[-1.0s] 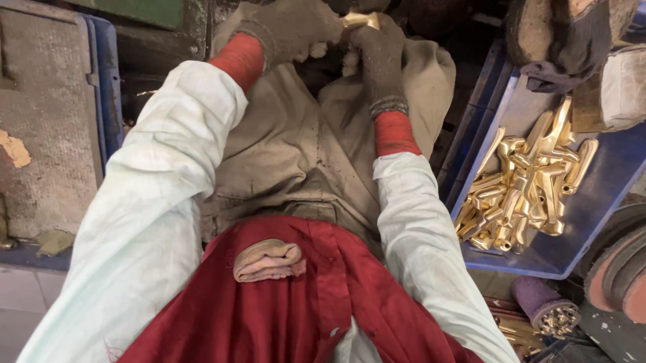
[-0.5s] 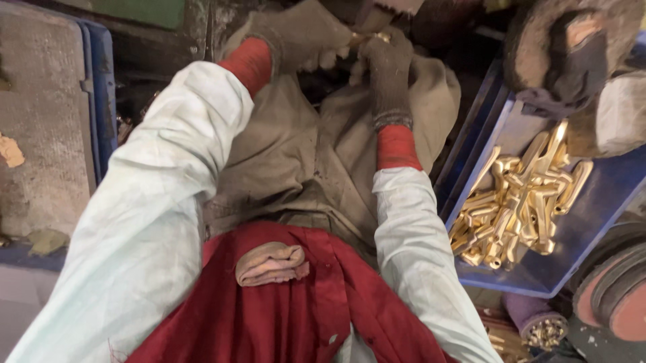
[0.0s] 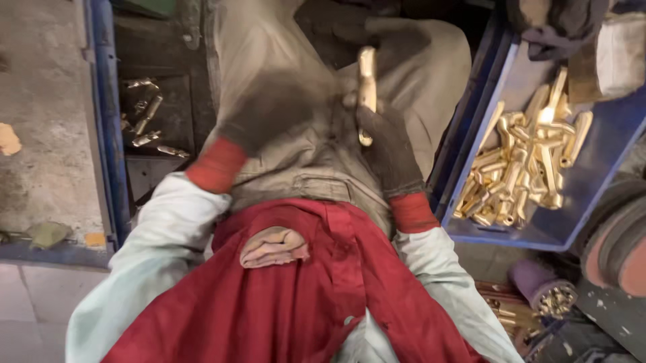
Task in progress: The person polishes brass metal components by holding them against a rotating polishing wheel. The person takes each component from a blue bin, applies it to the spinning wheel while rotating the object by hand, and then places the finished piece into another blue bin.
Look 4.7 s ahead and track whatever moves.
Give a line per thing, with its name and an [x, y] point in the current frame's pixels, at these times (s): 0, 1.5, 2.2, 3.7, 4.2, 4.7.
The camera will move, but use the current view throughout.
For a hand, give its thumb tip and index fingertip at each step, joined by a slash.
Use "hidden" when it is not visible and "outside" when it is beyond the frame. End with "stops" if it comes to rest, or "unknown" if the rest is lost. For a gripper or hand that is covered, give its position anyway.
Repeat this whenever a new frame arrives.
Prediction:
brass lever handle: [367, 93] [387, 43] [381, 50] [384, 37] [375, 31] [379, 35]
left hand: [343, 130]/[360, 120] [380, 32]/[393, 51] [376, 46]/[387, 67] [373, 39]/[377, 29] [375, 39]/[372, 38] [369, 37]/[372, 35]
right hand: [359, 125]/[359, 127] [410, 16]/[402, 25] [405, 12]/[400, 19] [390, 43]/[400, 30] [398, 36]/[393, 41] [404, 29]/[391, 43]

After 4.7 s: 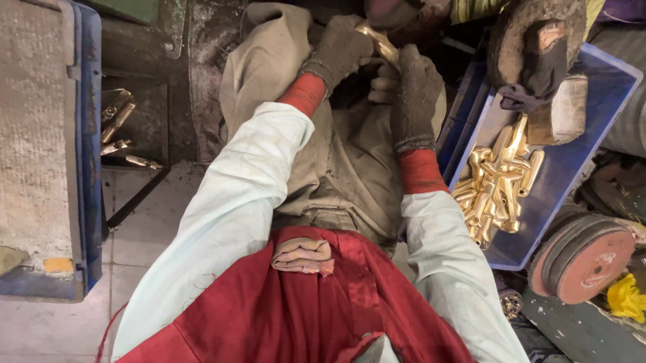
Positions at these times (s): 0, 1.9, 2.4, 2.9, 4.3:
brass lever handle: [382, 45] [301, 136] hidden hidden hidden
polishing compound bar wrapped in dark cloth: [542, 65] [542, 65] [542, 65] [542, 65] [392, 66]
left hand: [368, 42]/[371, 41] [280, 139]/[285, 110] unknown
right hand: [412, 48]/[396, 58] [325, 148]/[309, 125] [319, 112]/[315, 102] [334, 119]/[331, 107] [456, 80]/[446, 72]

